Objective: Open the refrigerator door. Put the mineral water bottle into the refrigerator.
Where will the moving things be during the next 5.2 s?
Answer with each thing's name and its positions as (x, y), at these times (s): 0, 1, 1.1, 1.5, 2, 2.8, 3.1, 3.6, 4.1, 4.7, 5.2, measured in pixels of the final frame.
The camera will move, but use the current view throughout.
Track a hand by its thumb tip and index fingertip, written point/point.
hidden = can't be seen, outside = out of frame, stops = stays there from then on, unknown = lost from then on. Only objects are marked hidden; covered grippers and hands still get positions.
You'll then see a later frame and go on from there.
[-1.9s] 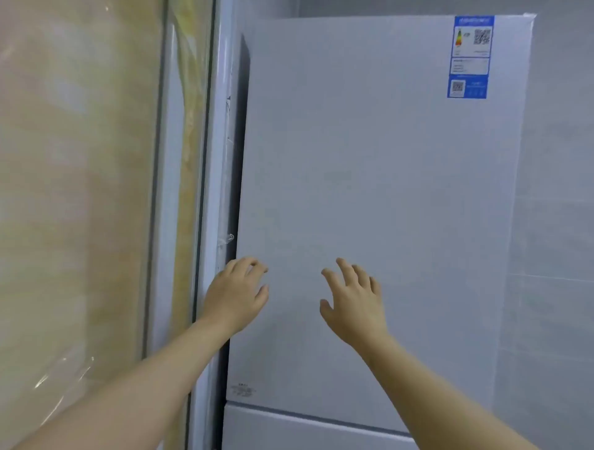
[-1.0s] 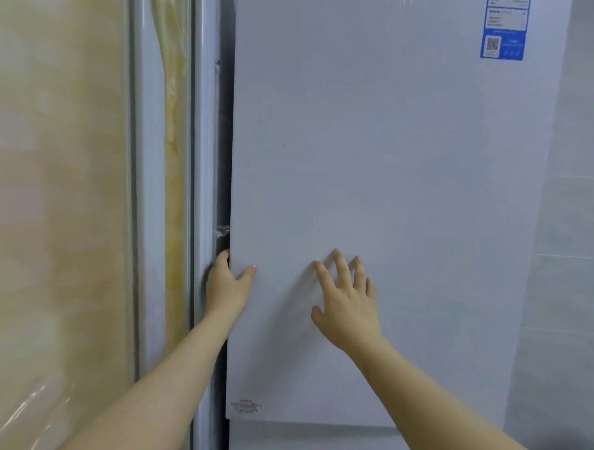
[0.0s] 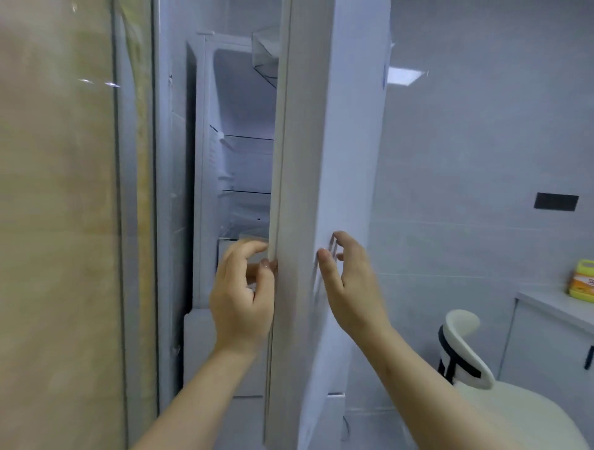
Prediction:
white refrigerator door: (325, 204) (467, 193) (466, 192) (460, 190) (454, 187) (515, 245) (515, 245) hidden hidden hidden hidden
left hand: (265, 260)/(268, 240) (445, 255)/(453, 241) (457, 255)/(462, 234) (480, 269)/(496, 247) (488, 282)/(497, 263) outside unknown
right hand: (315, 247)/(330, 228) (488, 278)/(490, 259) (505, 276)/(503, 256) (550, 270)/(548, 264) (538, 282)/(550, 259) outside unknown

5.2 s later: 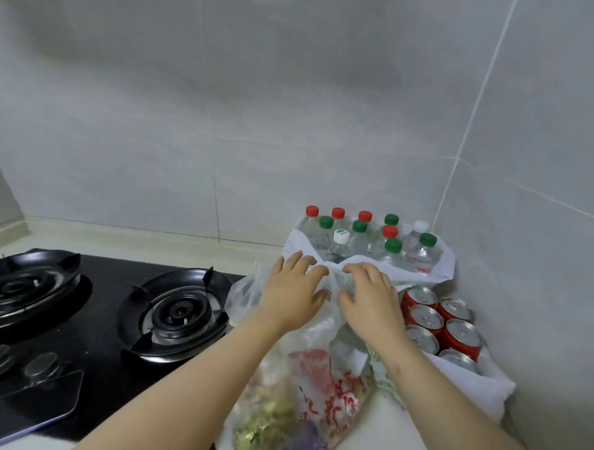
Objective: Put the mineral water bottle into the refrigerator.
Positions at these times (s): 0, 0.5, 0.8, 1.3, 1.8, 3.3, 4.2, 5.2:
water bottle with white and green cap: (339, 252) (339, 252) (339, 252) (341, 261) (335, 266) hidden hidden hidden
water bottle with green cap: (390, 260) (390, 260) (390, 260) (380, 269) (376, 278) outside hidden hidden
left hand: (324, 286)/(322, 268) (334, 245)/(341, 220) (346, 249)/(339, 235) (354, 262)/(348, 258) (349, 260)/(342, 255) unknown
right hand: (343, 286)/(344, 261) (368, 258)/(373, 238) (377, 248)/(388, 229) (366, 258)/(372, 256) (364, 265)/(366, 256) outside unknown

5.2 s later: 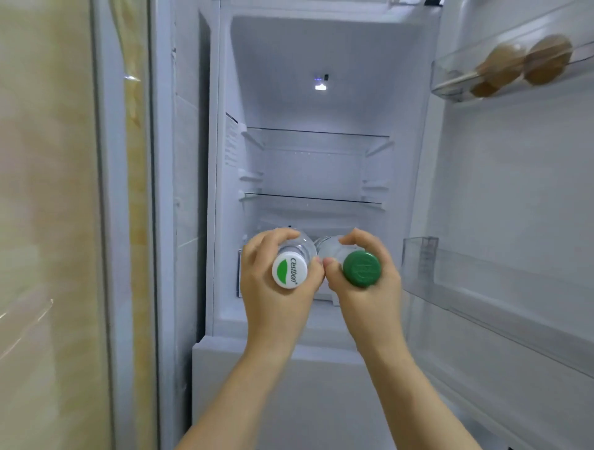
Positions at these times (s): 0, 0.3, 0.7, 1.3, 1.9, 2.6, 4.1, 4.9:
water bottle with white and green cap: (295, 254) (279, 209) (267, 156) (271, 117) (275, 115) (278, 122) (269, 133) (270, 137)
water bottle with green cap: (340, 257) (321, 216) (307, 163) (306, 121) (307, 116) (302, 123) (295, 133) (293, 136)
left hand: (320, 260)/(302, 238) (292, 209)/(281, 192) (270, 159)/(262, 145) (278, 124)/(270, 112) (282, 112)/(269, 101) (268, 121)/(276, 114) (269, 130)/(274, 134) (269, 105)/(276, 97)
right hand: (320, 263)/(335, 243) (300, 214)/(310, 198) (282, 165)/(289, 152) (288, 123)/(293, 112) (294, 109)/(299, 101) (293, 116)/(299, 111) (288, 131)/(289, 130) (293, 112)/(296, 101)

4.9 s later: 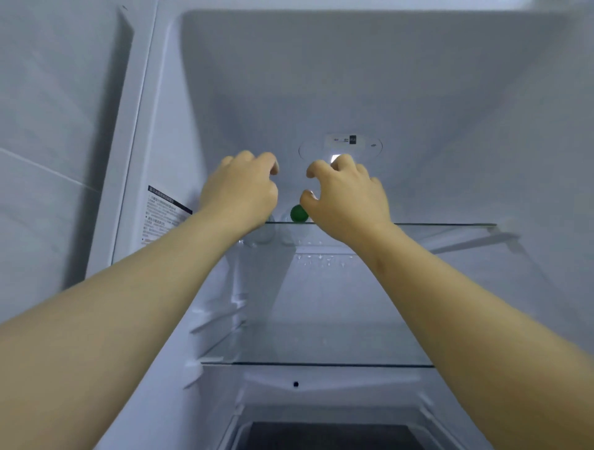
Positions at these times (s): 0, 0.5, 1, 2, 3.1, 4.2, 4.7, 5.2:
left hand: (258, 173)/(271, 162) (302, 309)/(304, 283) outside unknown
right hand: (308, 185)/(311, 167) (360, 306)/(354, 276) outside unknown

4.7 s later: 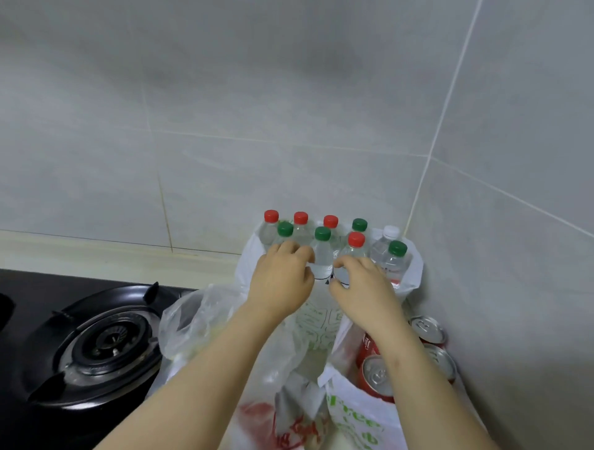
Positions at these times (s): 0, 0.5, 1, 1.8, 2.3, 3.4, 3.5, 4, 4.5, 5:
water bottle with green cap: (283, 243) (283, 243) (287, 263) (281, 274) (274, 267) hidden hidden hidden hidden hidden
water bottle with green cap: (321, 258) (321, 258) (316, 261) (314, 275) (314, 274) hidden hidden hidden hidden hidden
left hand: (304, 262)/(310, 252) (283, 238)/(286, 222) (292, 243)/(291, 237) (296, 262)/(292, 258) (287, 252)/(283, 241) outside unknown
right hand: (333, 275)/(331, 258) (312, 236)/(316, 215) (312, 244)/(317, 234) (299, 265)/(303, 258) (307, 261)/(310, 253) outside outside unknown

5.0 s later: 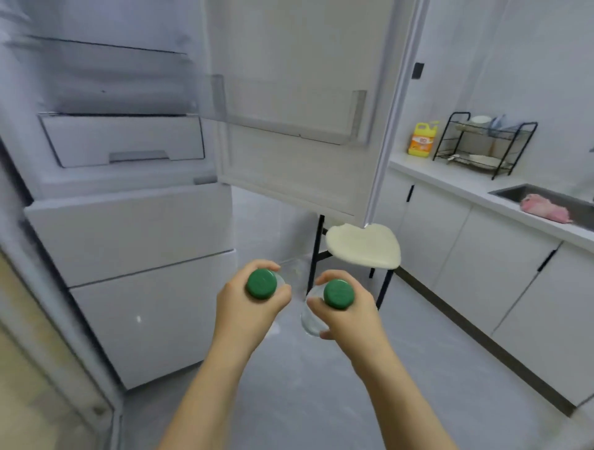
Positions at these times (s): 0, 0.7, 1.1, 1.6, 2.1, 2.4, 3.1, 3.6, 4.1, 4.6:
water bottle with green cap: (267, 289) (70, 150) (28, 67) outside outside outside outside outside outside outside
water bottle with green cap: (321, 309) (139, 159) (88, 76) (104, 5) outside outside outside outside outside outside
left hand: (286, 288)/(282, 272) (95, 147)/(82, 129) (55, 73)/(39, 51) (75, 9)/outside outside outside outside outside outside outside
right hand: (308, 301)/(312, 285) (132, 157)/(136, 141) (82, 81)/(86, 66) (101, 16)/(105, 7) outside outside outside outside outside outside

